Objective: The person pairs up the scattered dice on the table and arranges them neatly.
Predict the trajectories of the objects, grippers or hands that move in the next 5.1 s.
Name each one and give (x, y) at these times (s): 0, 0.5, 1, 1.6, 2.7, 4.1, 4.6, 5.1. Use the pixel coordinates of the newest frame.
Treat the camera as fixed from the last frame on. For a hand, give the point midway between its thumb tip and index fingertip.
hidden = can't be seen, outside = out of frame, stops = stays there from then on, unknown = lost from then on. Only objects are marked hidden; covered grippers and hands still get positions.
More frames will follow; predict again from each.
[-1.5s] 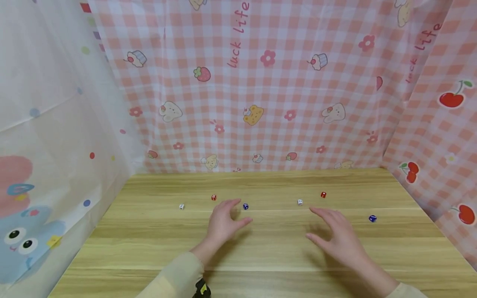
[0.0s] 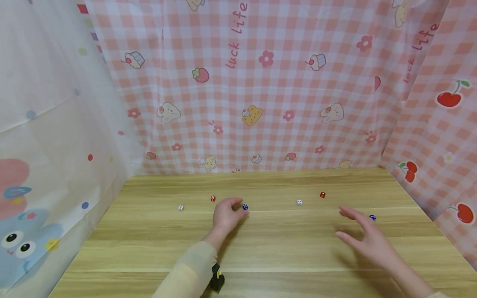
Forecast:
blue die: (245, 207) (245, 207) (245, 207) (245, 207) (255, 225) (266, 254) (267, 259) (268, 260)
left hand: (244, 203) (244, 204) (244, 204) (244, 204) (254, 222) (265, 251) (266, 255) (267, 257)
right hand: (332, 217) (343, 215) (354, 212) (364, 210) (371, 210) (368, 213) (366, 213) (364, 214)

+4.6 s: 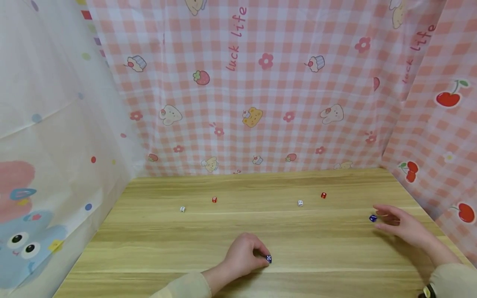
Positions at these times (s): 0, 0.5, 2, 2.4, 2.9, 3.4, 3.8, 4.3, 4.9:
blue die: (373, 219) (373, 219) (372, 220) (367, 223) (354, 227) (342, 231) (332, 236) (316, 245) (298, 254)
right hand: (367, 213) (365, 214) (365, 217) (359, 221) (348, 225) (335, 229) (326, 233) (312, 242) (295, 251)

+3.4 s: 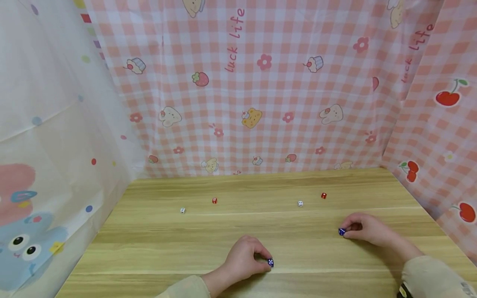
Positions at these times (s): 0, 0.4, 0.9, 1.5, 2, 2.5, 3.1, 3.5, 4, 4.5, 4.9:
blue die: (342, 232) (332, 237) (316, 246) (298, 254) (288, 260) (281, 263) (277, 263) stops
left hand: (269, 259) (269, 259) (269, 259) (269, 259) (269, 259) (269, 258) (268, 257) (266, 253) (258, 239) (246, 225) (238, 215)
right hand: (336, 229) (326, 234) (312, 243) (295, 252) (284, 257) (278, 259) (274, 260) stops

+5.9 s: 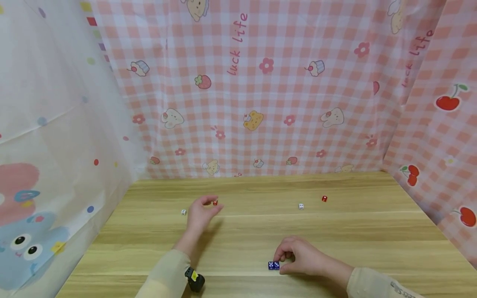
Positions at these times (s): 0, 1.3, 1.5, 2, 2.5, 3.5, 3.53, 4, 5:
red die: (215, 202) (215, 202) (215, 202) (215, 202) (217, 202) (226, 207) (227, 208) (236, 212) (256, 225)
left hand: (219, 199) (216, 197) (216, 198) (217, 199) (217, 201) (226, 205) (227, 206) (236, 210) (255, 222)

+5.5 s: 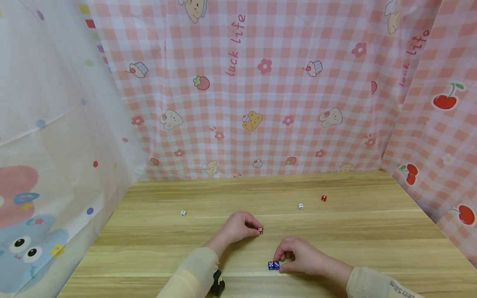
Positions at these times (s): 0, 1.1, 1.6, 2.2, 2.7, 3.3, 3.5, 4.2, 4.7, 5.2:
red die: (260, 231) (266, 239) (268, 243) stops
left hand: (259, 227) (264, 235) (267, 239) (267, 240) stops
right hand: (274, 261) (275, 261) (280, 258) (290, 251) (304, 233) (320, 207) (324, 201) (322, 196) (319, 197) (318, 197)

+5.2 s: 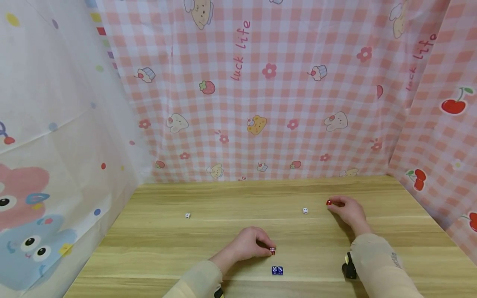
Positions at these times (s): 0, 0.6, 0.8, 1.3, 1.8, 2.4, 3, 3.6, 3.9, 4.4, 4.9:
red die: (329, 203) (329, 203) (328, 203) (327, 207) (325, 214) (316, 226) (304, 237) (292, 245) (287, 247) (281, 251) (278, 252)
right hand: (323, 201) (323, 202) (323, 202) (322, 206) (319, 213) (311, 225) (298, 235) (287, 241) (283, 243) (277, 247) (275, 248)

